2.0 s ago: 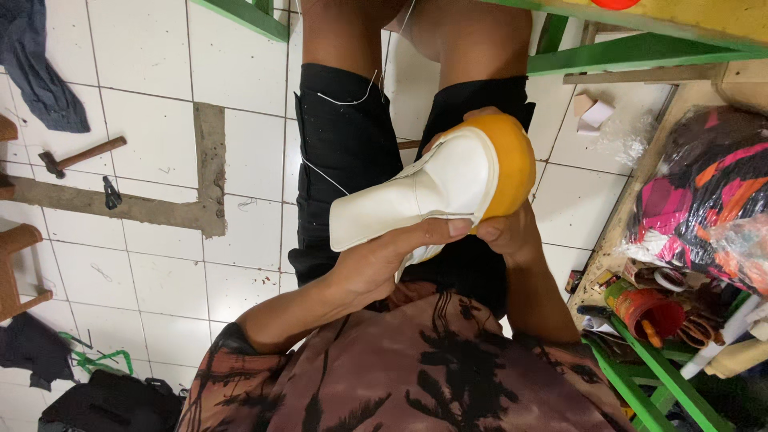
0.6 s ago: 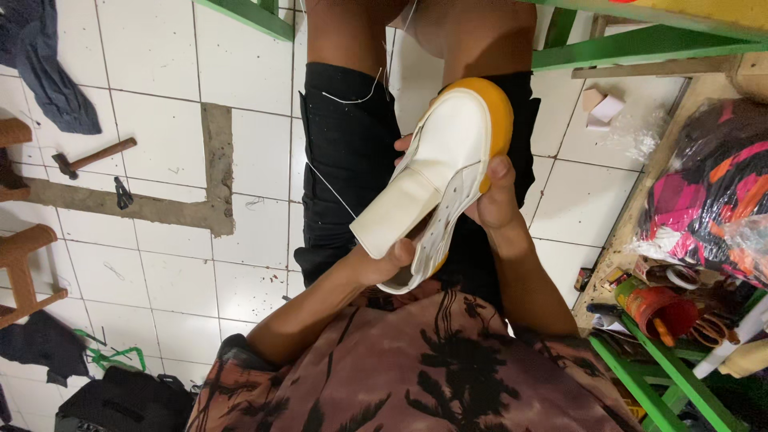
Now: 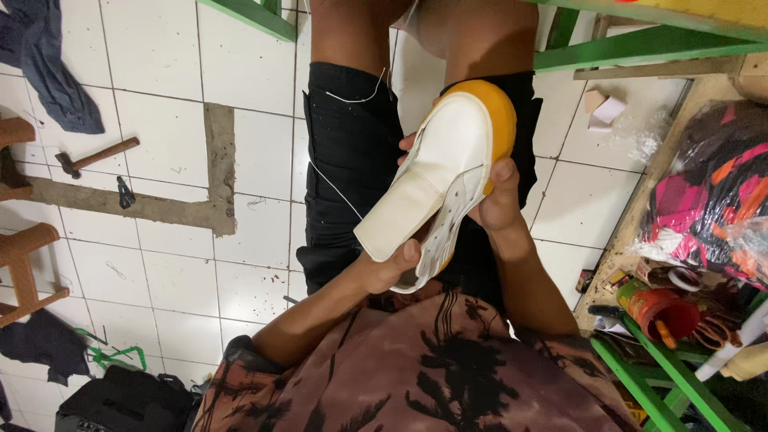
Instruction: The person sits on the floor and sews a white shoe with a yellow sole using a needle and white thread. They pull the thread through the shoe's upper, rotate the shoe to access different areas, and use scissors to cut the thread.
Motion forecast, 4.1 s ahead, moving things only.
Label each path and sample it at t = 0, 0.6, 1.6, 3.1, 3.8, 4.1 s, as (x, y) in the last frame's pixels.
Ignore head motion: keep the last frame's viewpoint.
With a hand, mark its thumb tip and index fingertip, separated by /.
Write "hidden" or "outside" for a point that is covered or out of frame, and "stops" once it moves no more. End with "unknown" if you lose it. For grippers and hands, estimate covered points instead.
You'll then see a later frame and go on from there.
white shoe with yellow sole: (444, 180) (450, 180) (449, 143) (443, 162) (449, 166) (450, 166)
left hand: (422, 249)/(433, 211) (442, 260)/(446, 213) (479, 194)/(467, 148) (488, 186)/(466, 145) (491, 227)/(471, 156) (485, 227)/(462, 175)
right hand: (502, 160)/(456, 122) (511, 183)/(474, 155) (507, 126)/(494, 101) (504, 141)/(480, 105) (519, 125)/(491, 95) (537, 125)/(503, 96)

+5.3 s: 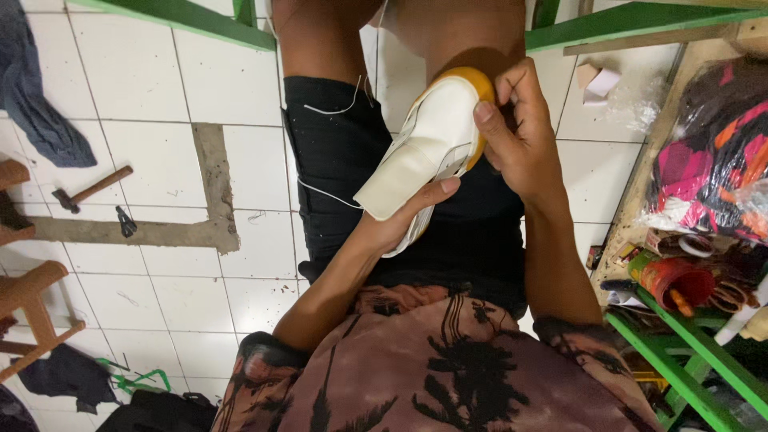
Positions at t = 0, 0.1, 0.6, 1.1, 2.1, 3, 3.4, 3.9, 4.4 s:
white shoe with yellow sole: (430, 154) (434, 148) (440, 127) (445, 121) (451, 118) (456, 114) (454, 126) (451, 139) (448, 132)
wooden-handled stitching awl: hidden hidden (532, 117) (534, 116) (538, 170) (545, 161) (550, 157) (553, 151) (550, 159)
left hand: (458, 186)/(452, 137) (460, 180)/(454, 139) (467, 161)/(456, 136) (476, 141)/(462, 114) (482, 136)/(477, 115) (490, 130)/(479, 108) (488, 153)/(483, 127) (483, 167)/(481, 149) (476, 161)/(471, 139)
right hand: (481, 105)/(503, 111) (486, 103)/(510, 112) (488, 114)/(507, 59) (484, 113)/(500, 62) (514, 154)/(501, 134) (518, 144)/(501, 127) (520, 143)/(505, 129) (525, 135)/(508, 124) (523, 141)/(506, 127)

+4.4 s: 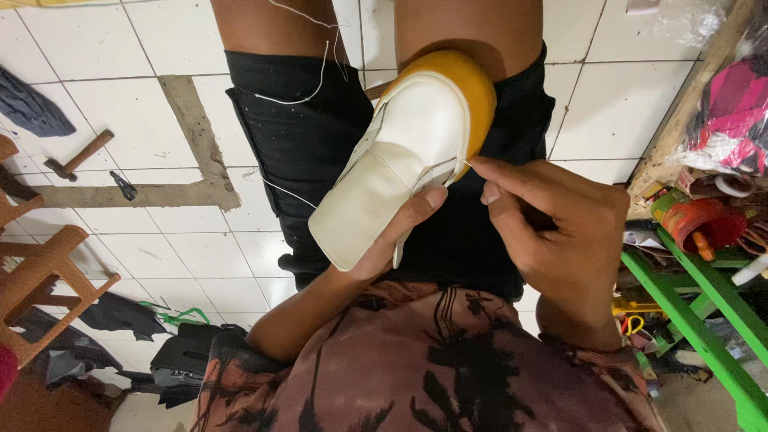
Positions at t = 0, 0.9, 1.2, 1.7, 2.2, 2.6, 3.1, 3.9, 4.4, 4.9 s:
white shoe with yellow sole: (408, 154) (413, 158) (413, 156) (411, 157) (413, 160) (415, 161) stops
wooden-handled stitching awl: (533, 212) (540, 207) (538, 207) (536, 190) (547, 191) (546, 189) (551, 188) (553, 185) (546, 182) (540, 180)
left hand: (443, 195)/(439, 159) (453, 196)/(455, 155) (459, 196)/(458, 155) (459, 191)/(460, 154) (455, 178)/(458, 153) (458, 180)/(459, 151) (465, 175)/(468, 164) (472, 177)/(468, 155) (473, 205)/(462, 130) (467, 210)/(465, 143)
right hand: (500, 179)/(476, 164) (504, 178)/(479, 160) (512, 177)/(481, 161) (500, 171)/(479, 158) (508, 170)/(486, 166) (509, 173)/(487, 166) (509, 169)/(489, 160) (517, 167)/(488, 158) (509, 168)/(491, 164) (504, 165)/(492, 170)

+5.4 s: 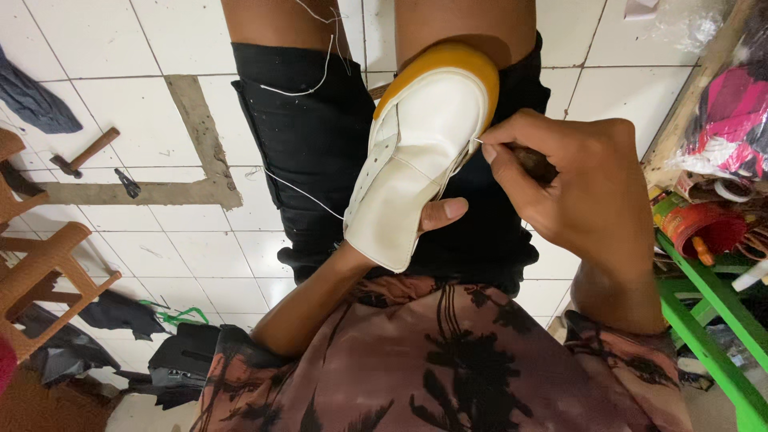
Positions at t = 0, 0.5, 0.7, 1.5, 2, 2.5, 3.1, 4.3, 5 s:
white shoe with yellow sole: (421, 149) (420, 151) (420, 152) (400, 154) (389, 174) (375, 180) (358, 173) (358, 173) (391, 157)
wooden-handled stitching awl: (533, 163) (527, 161) (525, 160) (519, 208) (519, 208) (519, 208) (519, 208) (519, 208) (508, 91)
long white thread: (304, 193) (304, 193) (304, 193) (304, 193) (304, 193) (304, 193) (272, 217) (314, 236) (307, 213)
left hand: (464, 204)/(460, 139) (466, 208)/(443, 146) (465, 210)/(447, 132) (419, 203)/(417, 149) (392, 217)/(392, 177) (371, 226)/(380, 165) (325, 257)/(350, 247) (334, 303)/(336, 308) (397, 179)/(391, 140)
right hand: (498, 153)/(493, 162) (494, 150)/(492, 165) (492, 150)/(492, 160) (512, 171)/(530, 65) (479, 160)/(427, 86) (472, 125)/(402, 74) (507, 97)/(495, 98) (353, 302)/(348, 313) (470, 143)/(462, 143)

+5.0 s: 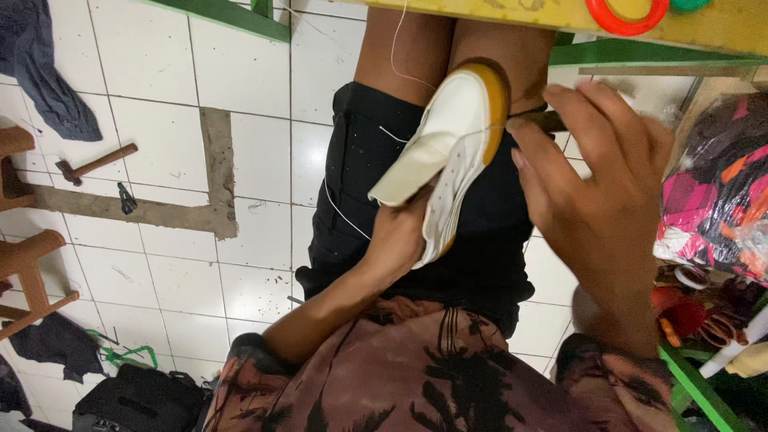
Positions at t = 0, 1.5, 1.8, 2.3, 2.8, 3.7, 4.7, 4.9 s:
white shoe with yellow sole: (446, 158) (449, 178) (451, 178) (453, 175) (449, 180) (446, 175) (483, 151) (480, 150)
wooden-handled stitching awl: (538, 122) (538, 144) (563, 164) (599, 192) (632, 218) (620, 185) (558, 162) (555, 165)
long white thread: (343, 217) (325, 229) (326, 229) (330, 227) (515, 161) (532, 165) (503, 156) (500, 156)
left hand: (437, 187)/(432, 160) (418, 194)/(437, 180) (419, 197)/(441, 183) (428, 226)/(431, 231) (406, 197)/(420, 188) (399, 197)/(413, 179) (483, 197)/(473, 165) (482, 194)/(477, 171)
right hand: (522, 138)/(520, 134) (536, 162)/(530, 169) (530, 163)/(529, 170) (541, 160)/(525, 157) (607, 222)/(607, 216) (583, 166)/(569, 169) (528, 139)/(533, 100) (522, 141)/(530, 102)

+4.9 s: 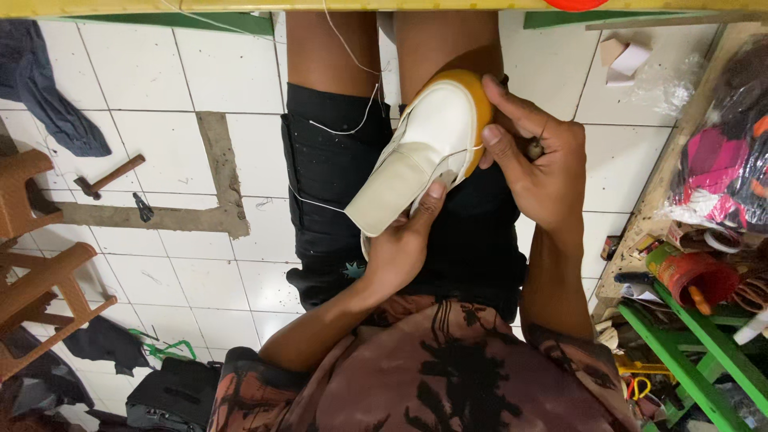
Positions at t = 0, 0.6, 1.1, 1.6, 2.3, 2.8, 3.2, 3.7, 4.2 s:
white shoe with yellow sole: (426, 154) (416, 162) (406, 163) stops
wooden-handled stitching awl: (533, 150) (507, 144) (495, 140) (496, 143) (498, 131) (500, 135) (519, 201) (515, 176) (511, 173)
long white thread: (463, 150) (447, 139) (431, 139) (434, 131) (433, 126) (434, 132) (492, 92) stops
left hand: (446, 194)/(443, 167) (430, 178)/(421, 149) (438, 176)/(418, 150) (443, 166)/(432, 138) (442, 176)/(447, 161) (446, 170)/(451, 152) (447, 163)/(445, 145) (462, 144)/(449, 140) (451, 160)/(449, 141)
right hand: (483, 133)/(490, 88) (467, 133)/(469, 89) (456, 140)/(456, 95) (458, 142)/(457, 93) (460, 135)/(454, 84) (463, 141)/(462, 88) (494, 171)/(476, 143) (476, 156)/(458, 146) (480, 160)/(458, 148)

